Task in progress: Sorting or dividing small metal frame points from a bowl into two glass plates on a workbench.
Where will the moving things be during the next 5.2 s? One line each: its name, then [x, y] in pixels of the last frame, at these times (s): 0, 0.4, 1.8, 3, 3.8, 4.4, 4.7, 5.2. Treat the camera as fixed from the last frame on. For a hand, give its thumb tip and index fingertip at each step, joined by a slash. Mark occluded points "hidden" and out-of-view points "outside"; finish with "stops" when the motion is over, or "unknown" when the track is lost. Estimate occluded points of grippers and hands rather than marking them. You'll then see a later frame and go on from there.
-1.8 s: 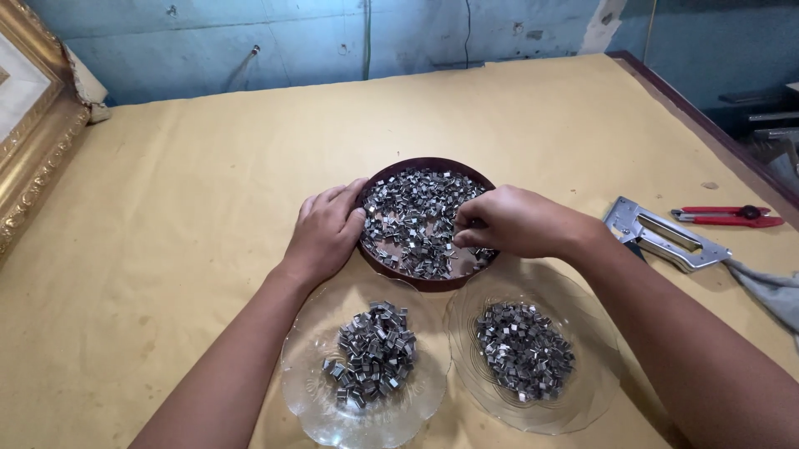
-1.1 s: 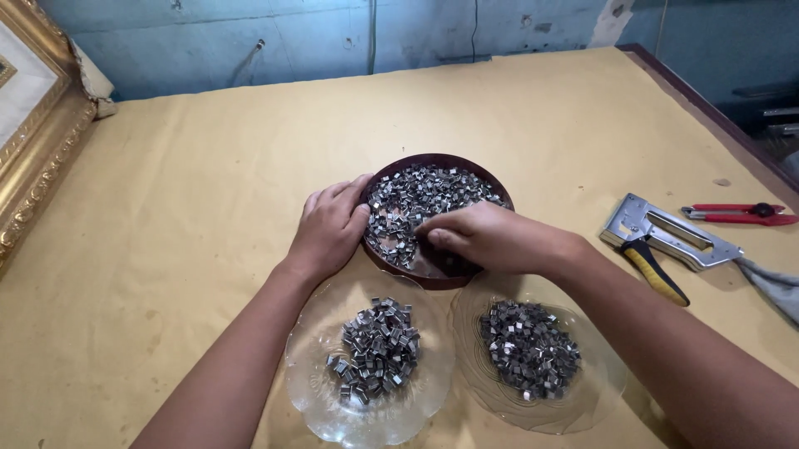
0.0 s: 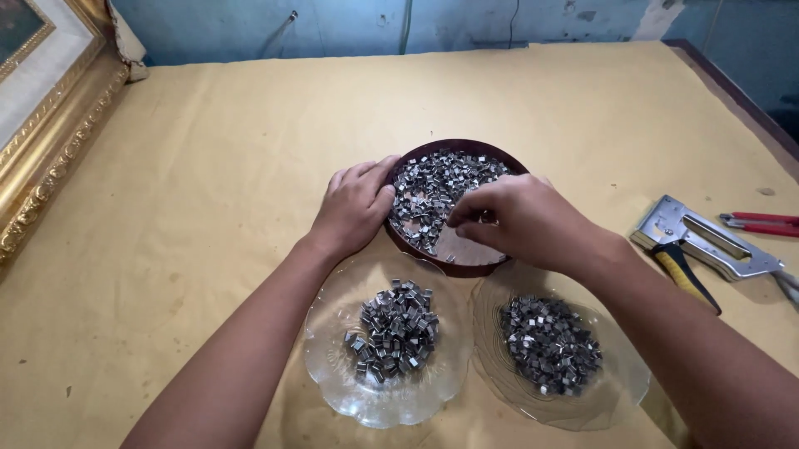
small metal frame point: hidden hidden hidden hidden [441, 308] [443, 294] [397, 302] hidden
right hand: [461, 233]/[456, 228] [462, 252]/[454, 249] [491, 231]/[483, 212] [484, 233]/[493, 227] [451, 318]/[457, 304] [443, 307]/[444, 302] [405, 289]/[411, 286] [433, 276]/[432, 259]

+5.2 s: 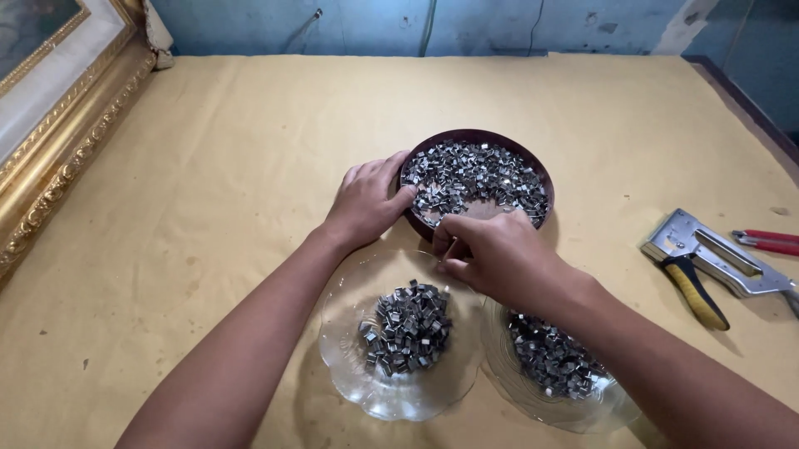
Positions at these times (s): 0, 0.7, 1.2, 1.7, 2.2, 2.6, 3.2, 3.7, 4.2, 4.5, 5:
right hand: [444, 273]/[443, 256] [512, 217]/[505, 210] [511, 226]/[511, 221] [480, 232]/[482, 227] [479, 239]/[449, 231] [505, 211]/[490, 199] [483, 236]/[480, 225] [483, 226]/[476, 213] [484, 232]/[459, 224] [491, 236]/[471, 222] [477, 245]/[476, 233]

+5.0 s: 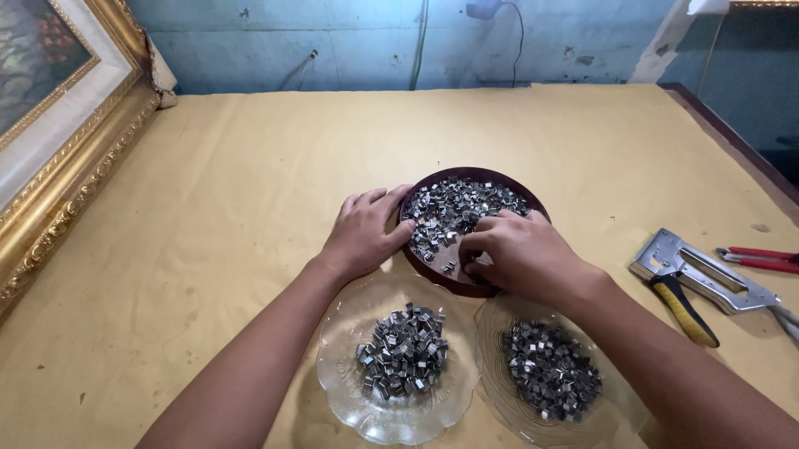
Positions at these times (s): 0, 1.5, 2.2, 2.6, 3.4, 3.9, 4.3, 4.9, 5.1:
right hand: [470, 270]/[469, 258] [472, 260]/[473, 251] [474, 267]/[482, 262] [463, 254]/[457, 249] [468, 266]/[472, 257] [460, 267]/[446, 262] [476, 264]/[471, 258] [477, 268]/[473, 277] [473, 266]/[471, 276]

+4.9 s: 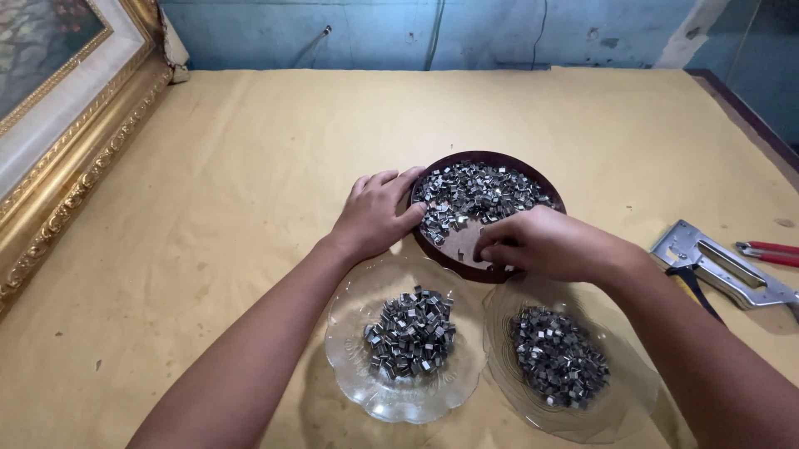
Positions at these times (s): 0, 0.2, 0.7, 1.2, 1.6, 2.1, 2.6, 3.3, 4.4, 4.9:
right hand: [487, 254]/[483, 262] [483, 252]/[481, 262] [489, 267]/[498, 263] [489, 224]/[484, 220] [527, 221]/[504, 220] [497, 245]/[500, 241] [503, 249]/[500, 248] [505, 243]/[499, 239] [493, 237]/[488, 224] [505, 244]/[495, 243]

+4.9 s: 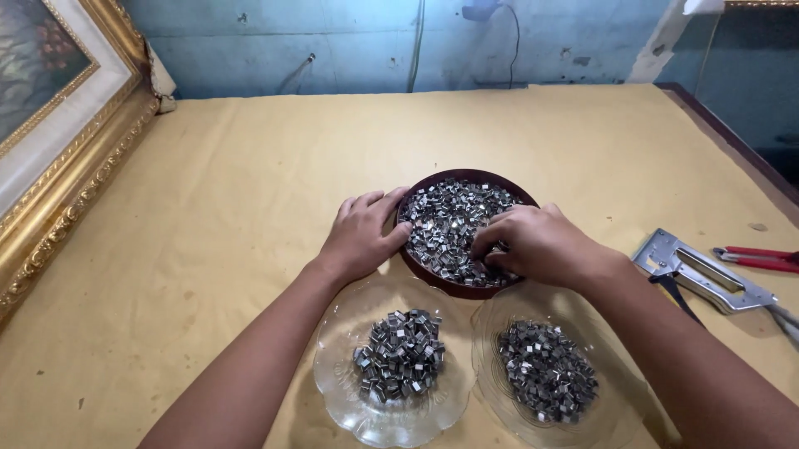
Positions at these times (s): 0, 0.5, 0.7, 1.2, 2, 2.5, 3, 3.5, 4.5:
right hand: [489, 260]/[480, 258] [490, 248]/[485, 244] [475, 240]/[471, 238] [492, 233]/[486, 224] [452, 240]/[447, 247] [504, 259]/[500, 253] [460, 263]/[459, 260] [477, 257]/[462, 258] [480, 253]/[483, 244]

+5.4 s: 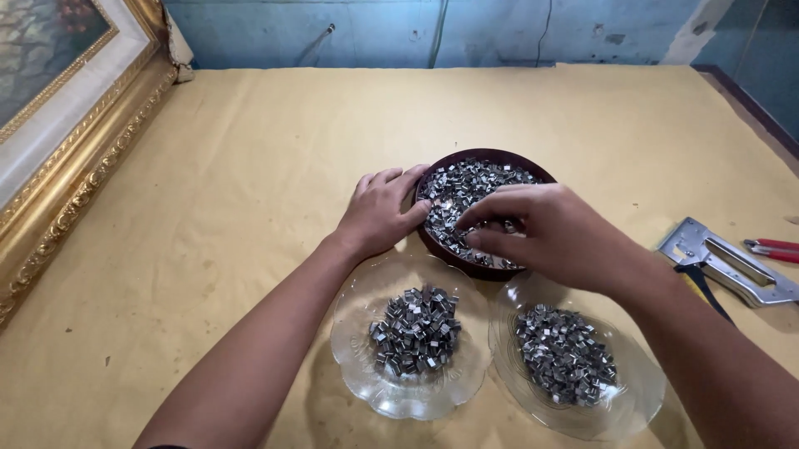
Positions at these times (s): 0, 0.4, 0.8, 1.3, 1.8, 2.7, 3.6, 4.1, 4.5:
small bunch of metal frame points: hidden hidden hidden hidden hidden [490, 207] [501, 215] [507, 220] [496, 203]
left hand: [430, 205]/[428, 167] [432, 206]/[428, 170] [477, 213]/[478, 207] [477, 215]/[476, 214] [458, 231]/[465, 228] [494, 224]/[501, 221] [522, 245]/[525, 247] [512, 238]/[516, 237] [510, 231]/[521, 225]
right hand: [472, 242]/[463, 234] [562, 185]/[557, 175] [576, 179]/[568, 188] [585, 180]/[572, 198] [586, 179]/[573, 199] [576, 179]/[568, 204] stops

